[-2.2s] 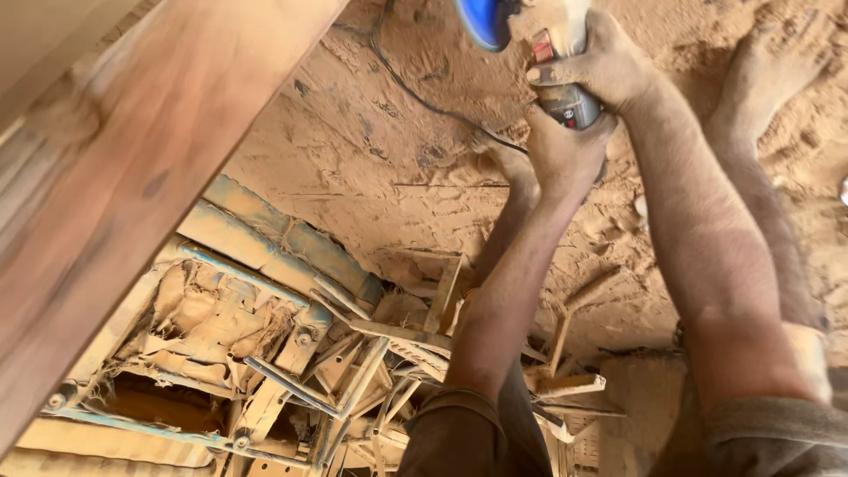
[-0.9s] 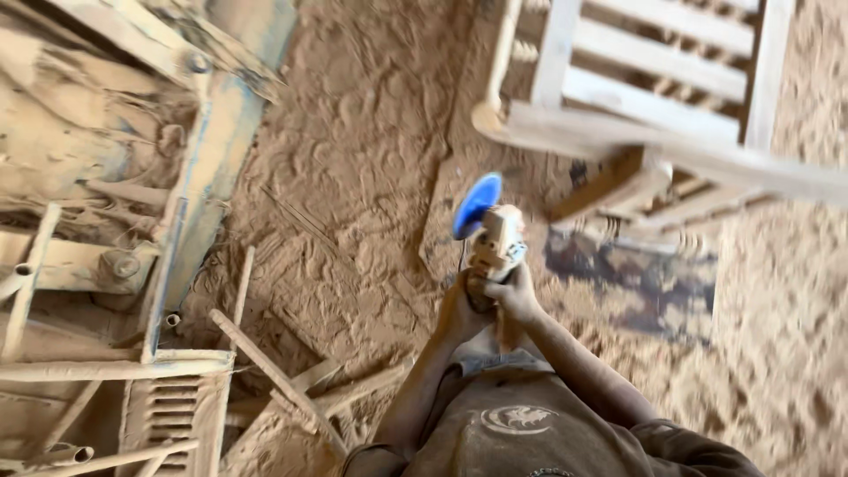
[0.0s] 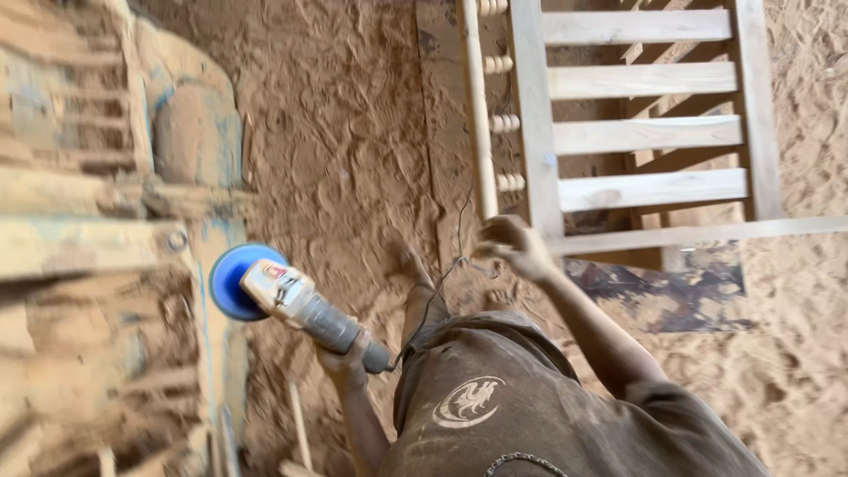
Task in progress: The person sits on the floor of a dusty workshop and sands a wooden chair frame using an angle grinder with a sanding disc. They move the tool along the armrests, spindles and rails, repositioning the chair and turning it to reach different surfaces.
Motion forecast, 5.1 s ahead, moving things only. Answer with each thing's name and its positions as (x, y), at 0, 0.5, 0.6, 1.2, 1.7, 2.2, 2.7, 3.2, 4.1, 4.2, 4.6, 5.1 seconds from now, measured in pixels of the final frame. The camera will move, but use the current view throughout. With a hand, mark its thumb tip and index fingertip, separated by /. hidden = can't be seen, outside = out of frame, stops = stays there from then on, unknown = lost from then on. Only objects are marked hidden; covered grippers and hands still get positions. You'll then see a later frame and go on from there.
angle grinder with blue sanding disc: (292, 301) (156, 131) (145, 100) outside outside outside outside outside outside outside outside outside
left hand: (361, 331)/(325, 311) (229, 175)/(198, 155) (218, 148)/(189, 127) outside outside outside outside outside outside outside outside outside
right hand: (483, 243)/(480, 227) (485, 172)/(510, 171) (471, 167)/(504, 163) (455, 108)/(496, 112) outside outside outside outside outside outside outside outside

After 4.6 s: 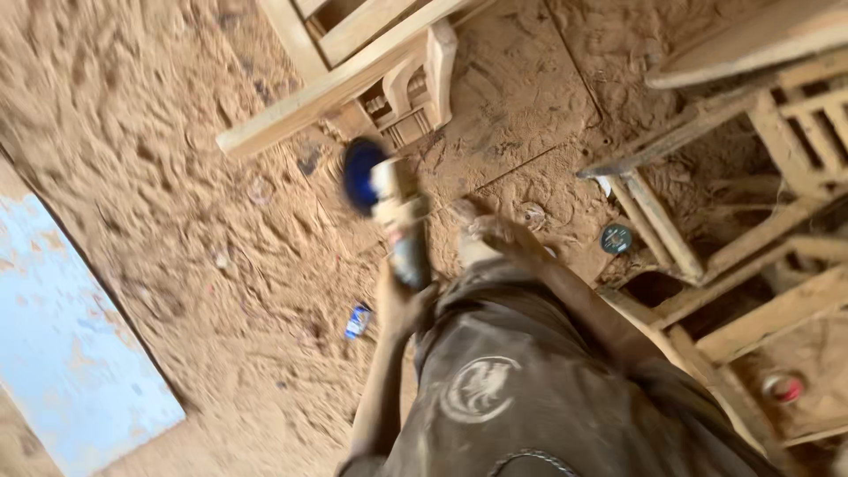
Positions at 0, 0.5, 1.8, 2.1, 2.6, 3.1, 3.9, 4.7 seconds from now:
angle grinder with blue sanding disc: (396, 212) (599, 155) (590, 73) (574, 62) (545, 29) (544, 19) (535, 33) (546, 25)
left hand: (435, 286)/(403, 262) (564, 215)/(545, 188) (557, 121)/(546, 90) (542, 112)/(531, 77) (517, 76)/(510, 33) (514, 67)/(509, 26) (507, 78)/(499, 44) (514, 74)/(506, 38)
right hand: (483, 232)/(474, 215) (606, 149)/(593, 147) (592, 65)/(581, 62) (562, 68)/(564, 58) (527, 35)/(537, 19) (528, 29)/(537, 6) (516, 38)/(527, 20) (527, 32)/(540, 12)

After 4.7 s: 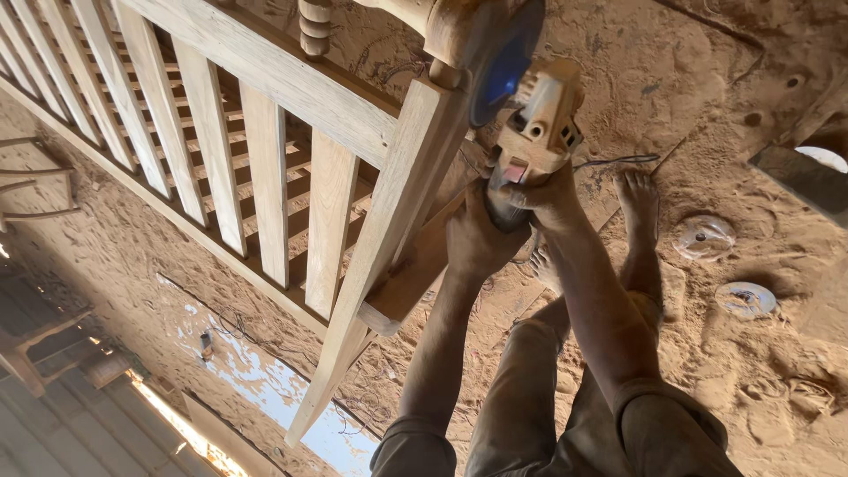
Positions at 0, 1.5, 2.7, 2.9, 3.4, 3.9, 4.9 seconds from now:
angle grinder with blue sanding disc: (533, 130) (523, 53) (515, 36) (521, 58) (525, 52) (517, 56) (539, 33)
left hand: (527, 214)/(487, 175) (536, 145)/(485, 95) (521, 126)/(470, 82) (530, 141)/(483, 93) (533, 135)/(485, 94) (531, 142)/(481, 92) (541, 114)/(494, 73)
right hand: (501, 191)/(507, 136) (513, 101)/(498, 49) (508, 74)/(490, 34) (509, 98)/(497, 54) (516, 82)/(497, 48) (509, 97)/(493, 56) (530, 70)/(508, 29)

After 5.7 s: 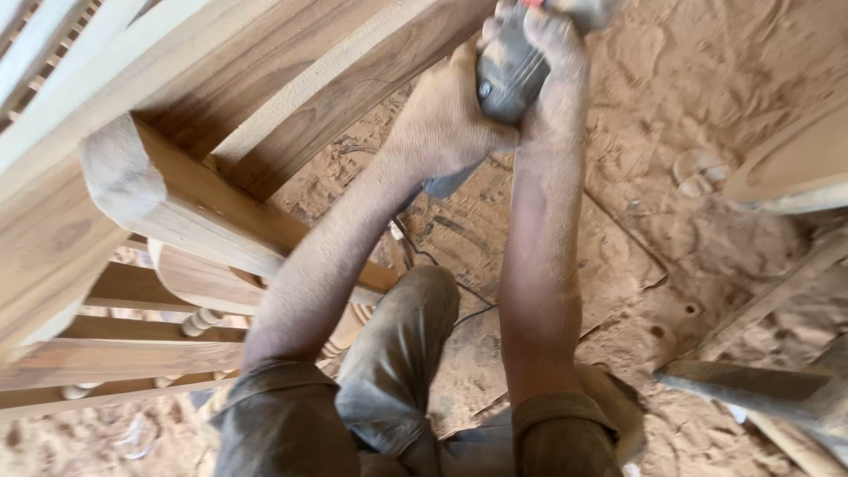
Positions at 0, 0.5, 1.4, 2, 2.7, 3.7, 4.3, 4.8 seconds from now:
angle grinder with blue sanding disc: (541, 21) (520, 59) (520, 166) (575, 128) (517, 93) (516, 97) (565, 47) (445, 142)
left hand: (505, 142)/(473, 75) (476, 177)/(450, 122) (498, 255)/(470, 214) (574, 211)/(533, 162) (543, 141)/(514, 102) (541, 159)/(520, 120) (568, 136)/(540, 86) (484, 195)/(465, 155)
right hand: (532, 34)/(524, 11) (493, 95)/(493, 61) (479, 213)/(499, 171) (540, 176)/(559, 125) (493, 145)/(512, 82) (489, 155)/(511, 90) (519, 104)/(545, 46) (431, 189)/(439, 139)

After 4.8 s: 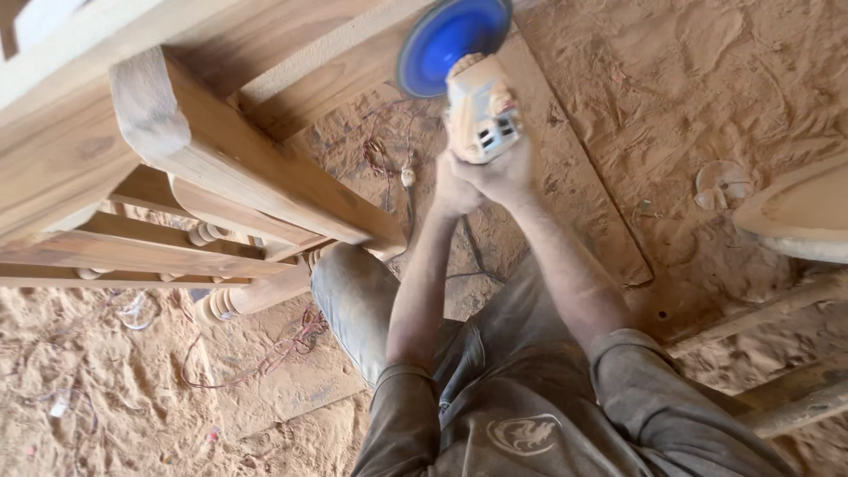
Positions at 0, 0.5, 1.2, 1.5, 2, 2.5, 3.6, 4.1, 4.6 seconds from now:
angle grinder with blue sanding disc: (478, 109) (600, 47) (504, 94) (534, 74) (427, 126) (597, 50) (611, 48) (434, 125) (506, 152)
left hand: (504, 169)/(495, 124) (584, 136)/(567, 82) (503, 167)/(489, 118) (521, 164)/(509, 114) (467, 187)/(459, 145) (578, 137)/(560, 75) (594, 130)/(575, 79) (461, 193)/(451, 153) (502, 230)/(482, 167)
right hand: (453, 155)/(473, 105) (551, 82)/(585, 33) (464, 141)/(501, 85) (484, 122)/(519, 69) (413, 177)/(434, 127) (545, 79)/(599, 26) (560, 84)/(612, 26) (400, 182)/(421, 130) (458, 220)/(473, 158)

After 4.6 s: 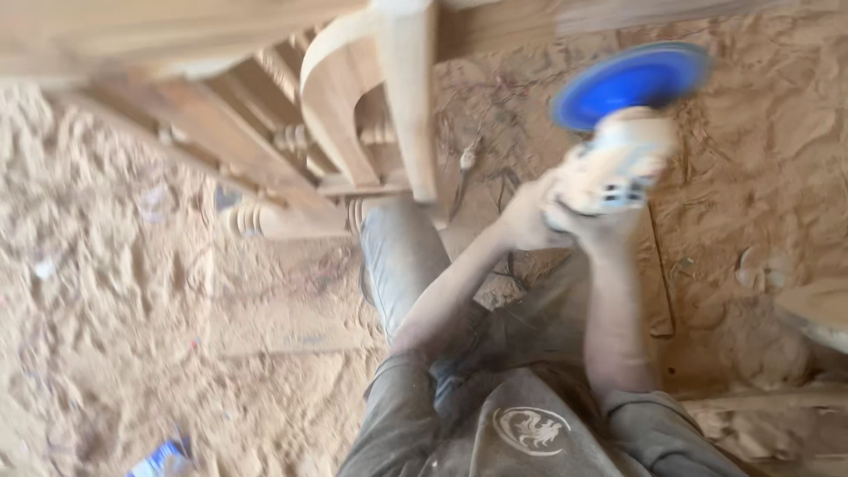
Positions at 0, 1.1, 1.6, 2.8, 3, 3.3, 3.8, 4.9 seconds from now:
angle grinder with blue sanding disc: (613, 159) (535, 102) (563, 124) (525, 123) (515, 128) (524, 117) (518, 127) (625, 104)
left hand: (571, 235)/(575, 168) (534, 195)/(503, 145) (543, 204)/(525, 168) (528, 209)/(503, 164) (524, 213)/(499, 166) (529, 207)/(498, 153) (533, 219)/(513, 170) (589, 180)/(561, 140)
right hand: (545, 208)/(586, 153) (473, 154)/(503, 105) (502, 172)/(527, 130) (470, 171)/(497, 133) (467, 178)/(488, 144) (470, 170)/(492, 135) (471, 181)/(494, 143) (556, 147)/(579, 100)

